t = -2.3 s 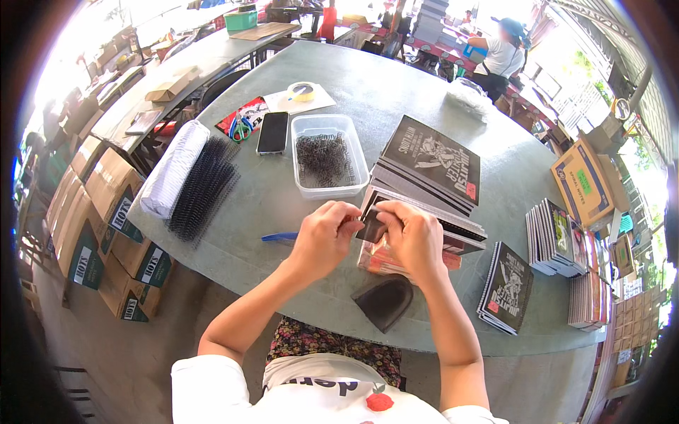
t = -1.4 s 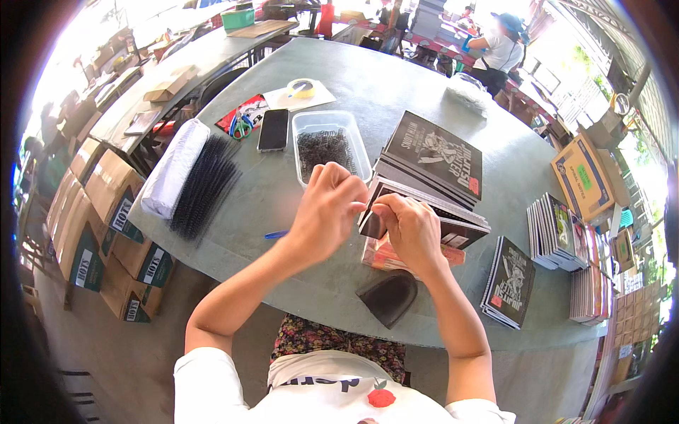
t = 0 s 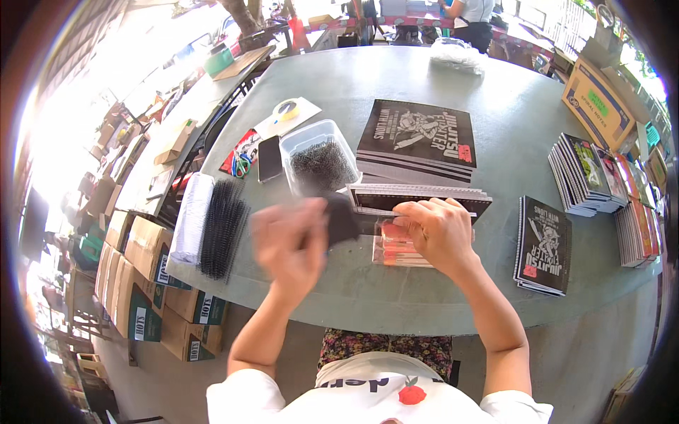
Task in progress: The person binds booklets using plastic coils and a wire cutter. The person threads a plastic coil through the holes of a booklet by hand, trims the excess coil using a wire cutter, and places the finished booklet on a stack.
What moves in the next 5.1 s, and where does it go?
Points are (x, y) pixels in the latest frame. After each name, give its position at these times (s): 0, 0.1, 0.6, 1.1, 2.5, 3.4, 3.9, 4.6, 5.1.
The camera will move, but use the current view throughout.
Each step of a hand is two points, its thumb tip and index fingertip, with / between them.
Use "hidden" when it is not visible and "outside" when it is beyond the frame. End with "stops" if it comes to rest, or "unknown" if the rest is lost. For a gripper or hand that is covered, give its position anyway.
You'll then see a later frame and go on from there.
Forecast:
dark rubber pad: (339, 217) (354, 239) (362, 276) (362, 276) (366, 240) (404, 226) (418, 223) (447, 213) (427, 288)
black jiujitsu booklet: (386, 220) (387, 218) (436, 216) (433, 210) (404, 215) (436, 216) (452, 214) (481, 216) (399, 213)
black plastic coil: (366, 212) (373, 214) (342, 216) (341, 197) (379, 209) (437, 209) (459, 208) (487, 209) (403, 203)
left hand: (325, 220)/(322, 202) (335, 229)/(332, 213) (337, 221)/(327, 209) (330, 207)/(320, 195) (346, 228)/(355, 215) (393, 224)/(401, 210) (406, 208)/(411, 195) (443, 211)/(452, 198) (456, 223)/(467, 208)
right hand: (406, 219)/(401, 212) (406, 221)/(401, 214) (361, 225)/(354, 201) (367, 213)/(364, 192) (421, 222)/(424, 218) (439, 212)/(444, 210) (454, 210)/(445, 207) (478, 205)/(448, 209) (454, 222)/(452, 212)

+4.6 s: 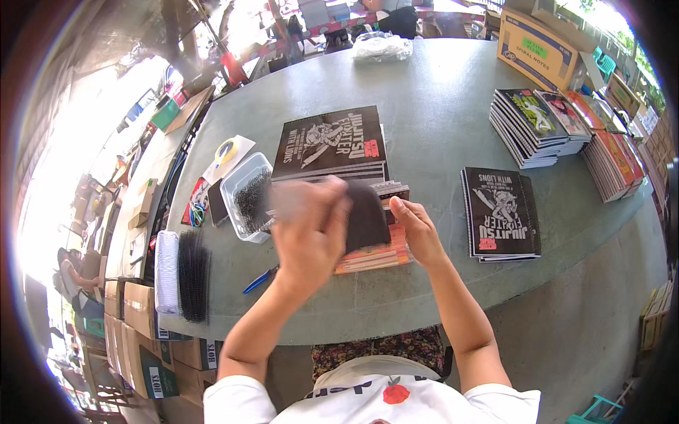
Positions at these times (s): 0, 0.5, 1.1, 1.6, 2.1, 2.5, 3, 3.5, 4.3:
blue-handled wire cutter: (261, 280) (261, 280) (261, 280) (270, 271) (269, 245) (263, 272) (278, 281) (274, 293) (274, 293)
dark rubber pad: (364, 215) (378, 289) stops
black jiujitsu booklet: (388, 210) (303, 232) (340, 226) (338, 222) (334, 225) (336, 223) (352, 237) (519, 218) (504, 213)
black jiujitsu booklet: hidden hidden hidden hidden hidden hidden (333, 226) (333, 226) (347, 226)
black plastic coil: (386, 204) (309, 220) (338, 223) (340, 200) (337, 206) (341, 206) (432, 210) (491, 213) (481, 215)
left hand: (354, 216)/(355, 201) (372, 222)/(377, 205) (322, 273)/(321, 254) (276, 280)/(275, 261) (283, 254)/(286, 246) (276, 252)/(294, 258) (288, 291)/(278, 269) (219, 287)/(213, 285) (149, 284)/(151, 274)
right hand: (394, 197)/(368, 209) (381, 220)/(376, 211) (390, 227)/(386, 206) (277, 222)/(270, 210) (280, 225)/(268, 222) (285, 225)/(286, 213) (321, 262)/(302, 250) (493, 197)/(500, 188) (300, 223)/(290, 210)

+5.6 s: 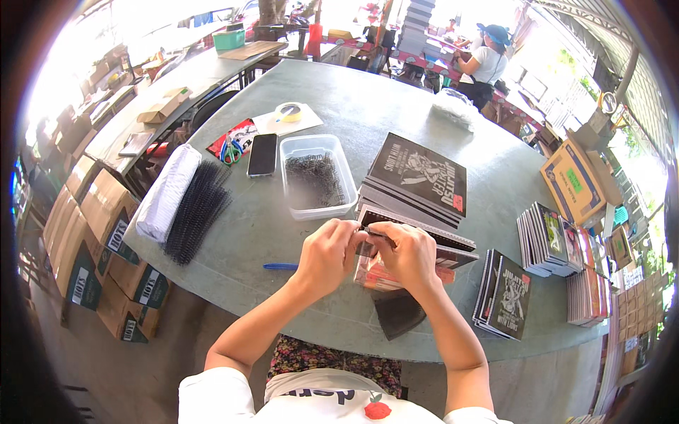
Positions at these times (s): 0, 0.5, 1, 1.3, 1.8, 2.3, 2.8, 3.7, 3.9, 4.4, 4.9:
dark rubber pad: (399, 314) (399, 314) (399, 314) (399, 334) (376, 262) (390, 264) (393, 268) (405, 235) (428, 259) (441, 239) (402, 317)
black jiujitsu booklet: (440, 258) (439, 253) (439, 251) (440, 254) (403, 245) (417, 247) (432, 251) (452, 258) (461, 258) (470, 260) (458, 262)
black plastic coil: (361, 229) (346, 235) (377, 223) (366, 222) (317, 217) (386, 229) (408, 235) (439, 250) (456, 253) (466, 255) (445, 257)
left hand: (359, 234)/(354, 226) (346, 240)/(338, 227) (385, 299)/(388, 287) (397, 315)/(405, 300) (346, 245)/(367, 230) (364, 253)/(375, 242) (377, 254)/(387, 240) (408, 268)/(422, 257) (421, 246)/(432, 236) (442, 244)/(457, 234) (429, 255)/(435, 245)
right hand: (373, 237)/(372, 230) (372, 240)/(369, 230) (368, 226)/(375, 215) (373, 238)/(376, 228) (405, 246)/(406, 243) (411, 249)/(407, 243) (435, 255)/(434, 247) (442, 253)/(438, 248) (447, 253)/(438, 247) (468, 248)/(441, 249) (443, 264)/(445, 254)

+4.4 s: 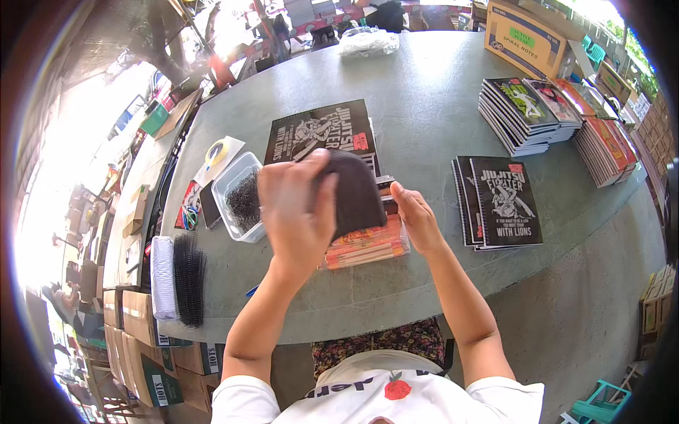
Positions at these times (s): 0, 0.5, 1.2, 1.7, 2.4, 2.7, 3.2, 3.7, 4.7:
blue-handled wire cutter: (253, 290) (253, 290) (253, 290) (253, 290) (253, 272) (262, 261) (249, 271) (262, 272) (282, 281)
dark rubber pad: (353, 193) (380, 282) stops
black jiujitsu booklet: (387, 200) (360, 214) (309, 227) (335, 220) (296, 238) (342, 216) (338, 213) (337, 221) (493, 200)
black plastic coil: (386, 195) (368, 208) (310, 217) (335, 212) (305, 225) (356, 203) (353, 199) (356, 206) (468, 201)
left hand: (353, 200)/(357, 181) (346, 219)/(343, 206) (396, 213)/(395, 200) (324, 273)/(326, 247) (270, 284)/(265, 263) (278, 274)/(279, 254) (262, 255)/(282, 252) (280, 278)/(276, 261) (288, 288)/(271, 272)
right hand: (397, 182)/(371, 199) (375, 216)/(369, 205) (391, 214)/(384, 202) (382, 224)/(382, 203) (314, 242)/(304, 221) (279, 232)/(263, 225) (272, 227)/(275, 219) (278, 256)/(252, 249) (508, 202)/(519, 187)

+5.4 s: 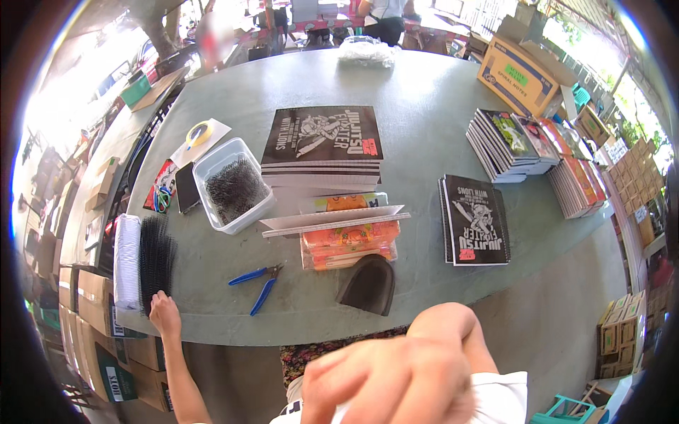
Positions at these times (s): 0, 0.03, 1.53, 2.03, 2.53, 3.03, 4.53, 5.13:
dark rubber pad: (368, 284) (368, 284) (368, 284) (368, 284) (368, 284) (368, 284) (368, 284) (279, 252)
black jiujitsu booklet: (336, 224) (336, 224) (330, 218) (310, 225) (322, 217) (309, 221) (339, 217) (311, 222)
black plastic coil: hidden hidden hidden (154, 276) (271, 236) (261, 211) (270, 212) (281, 215)
left hand: (166, 297)/(161, 298) (166, 297)/(160, 299) (170, 296)/(165, 296) (148, 270)/(144, 268) (284, 252)/(276, 220) (271, 226)/(266, 215) (281, 234)/(268, 221) (261, 245)/(250, 222)
right hand: outside outside (297, 210)/(298, 197) (287, 212)/(289, 206) (280, 219)/(294, 205) (277, 211)/(278, 201) (277, 212)/(285, 207) (330, 205)/(333, 202)

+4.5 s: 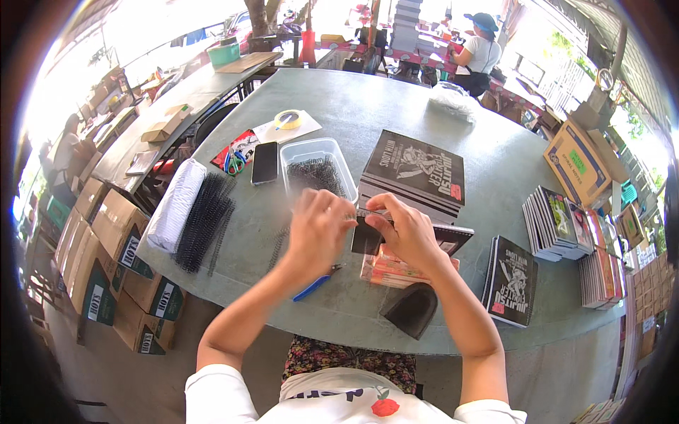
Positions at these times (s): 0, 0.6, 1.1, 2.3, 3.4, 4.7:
dark rubber pad: (411, 310) (358, 252) (370, 261) (380, 237) (408, 234) (438, 272)
black jiujitsu booklet: (430, 238) (394, 235) (394, 239) (404, 236) (422, 243) (393, 216)
black plastic coil: (358, 215) (369, 221) (381, 227) (406, 225) (431, 238) (411, 199)
left hand: (360, 237)/(352, 223) (341, 241)/(340, 216) (358, 234)/(366, 221) (350, 213)/(362, 201) (392, 230)/(407, 220) (443, 265)/(444, 253)
right hand: (367, 217)/(373, 215) (412, 228)/(412, 226) (414, 237)/(413, 233) (418, 238)/(419, 232) (438, 243)/(436, 239) (457, 233)/(460, 223)

